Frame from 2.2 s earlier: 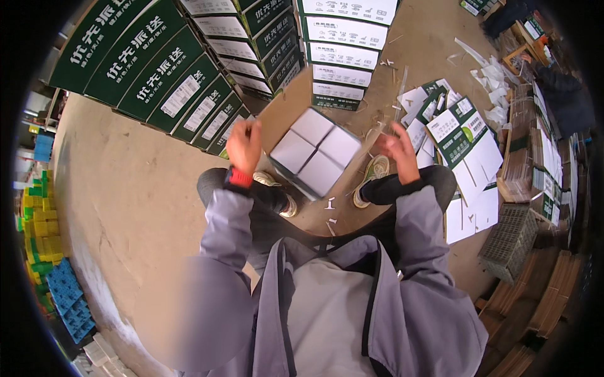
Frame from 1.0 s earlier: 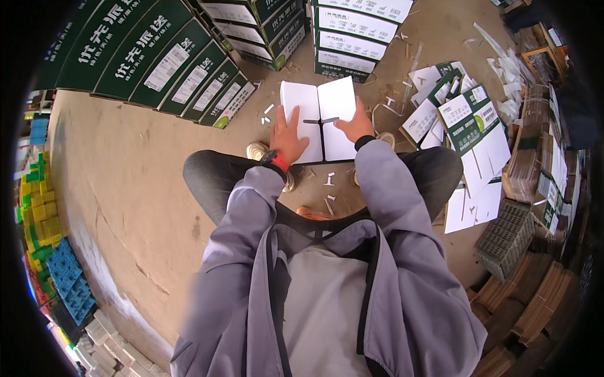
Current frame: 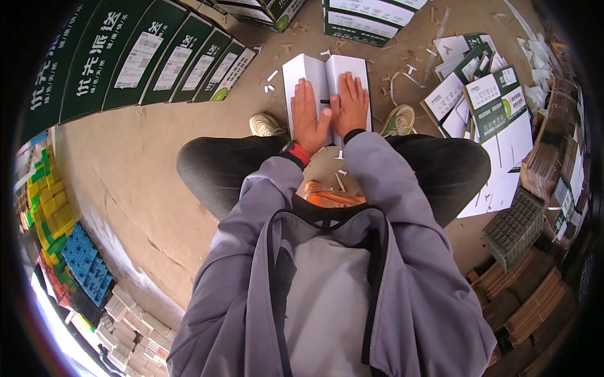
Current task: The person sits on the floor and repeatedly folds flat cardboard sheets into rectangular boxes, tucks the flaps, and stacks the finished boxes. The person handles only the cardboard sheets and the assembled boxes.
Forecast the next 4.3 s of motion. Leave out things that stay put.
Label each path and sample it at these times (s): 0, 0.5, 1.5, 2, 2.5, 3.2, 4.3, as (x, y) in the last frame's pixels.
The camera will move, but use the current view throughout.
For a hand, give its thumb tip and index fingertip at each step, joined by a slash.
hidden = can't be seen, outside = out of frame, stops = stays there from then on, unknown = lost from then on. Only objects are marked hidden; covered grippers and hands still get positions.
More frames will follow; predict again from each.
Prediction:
green and white cardboard box: (327, 100) (332, 99) (344, 101) (343, 116) (340, 111) (338, 86) hidden
left hand: (330, 113)/(307, 85) (308, 96)/(282, 83) (309, 128)/(300, 130) (305, 138)/(300, 129) (302, 138)/(299, 137) (287, 122)/(285, 130) unknown
right hand: (333, 99)/(343, 76) (371, 89)/(384, 88) (359, 105)/(361, 97) (351, 114)/(351, 116) (347, 113)/(348, 106) (388, 153)/(398, 139) unknown

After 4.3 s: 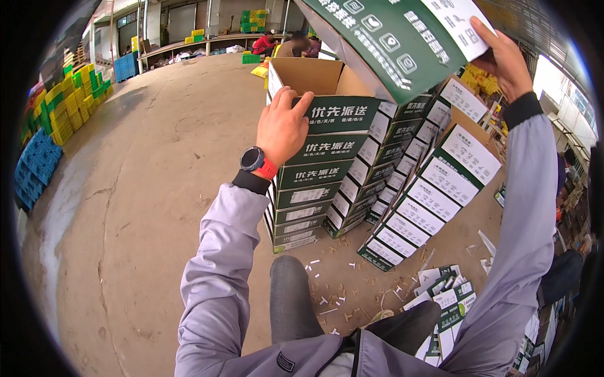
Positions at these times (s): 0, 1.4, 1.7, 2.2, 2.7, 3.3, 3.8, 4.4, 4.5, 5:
green and white cardboard box: (401, 42) (337, 62) (337, 62) (337, 62) (337, 62) (337, 62) (337, 62) hidden hidden hidden
green and white cardboard box: (455, 319) (455, 319) (455, 319) (455, 319) (462, 320) (485, 299) (371, 240) (359, 269) (351, 269) (359, 273)
left hand: (303, 119)/(311, 93) (282, 134)/(286, 116) (281, 182)/(280, 162) (280, 251)/(280, 249) (285, 259)/(283, 255) (429, 257)/(434, 233) (296, 205)/(279, 199) (325, 235)/(317, 227) (318, 233)/(308, 230) (327, 244)/(321, 228)
right hand: (474, 21)/(468, 28) (323, 164)/(346, 125) (435, 309)/(441, 306) (421, 314)/(416, 313) (452, 311)/(450, 311) (451, 367)/(456, 359) (420, 293)/(421, 290) (416, 275)/(418, 271) (401, 277)/(411, 272) (398, 286)/(409, 277)

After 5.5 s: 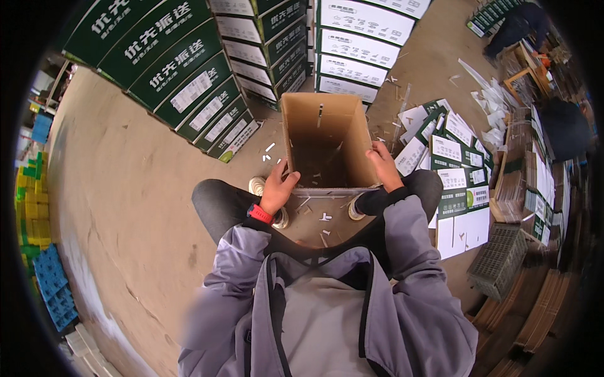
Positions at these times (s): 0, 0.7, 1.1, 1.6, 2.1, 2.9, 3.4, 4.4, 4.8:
green and white cardboard box: (327, 146) (322, 145) (322, 144) (321, 144) (323, 145) (315, 155) (316, 155) (317, 163) (321, 160)
left hand: (293, 174)/(289, 157) (282, 152)/(282, 138) (277, 153)/(279, 137) (278, 152)/(276, 137) (286, 144)/(277, 123) (304, 125)/(300, 115) (315, 146)/(306, 113) (315, 180)/(307, 160) (287, 199)/(275, 198)
right hand: (366, 152)/(366, 144) (361, 156)/(361, 148) (360, 156)/(361, 144) (361, 155)/(367, 141) (360, 145)/(371, 125) (311, 185)/(322, 176) (317, 202)/(321, 164) (323, 181)/(328, 162) (355, 194)/(367, 174)

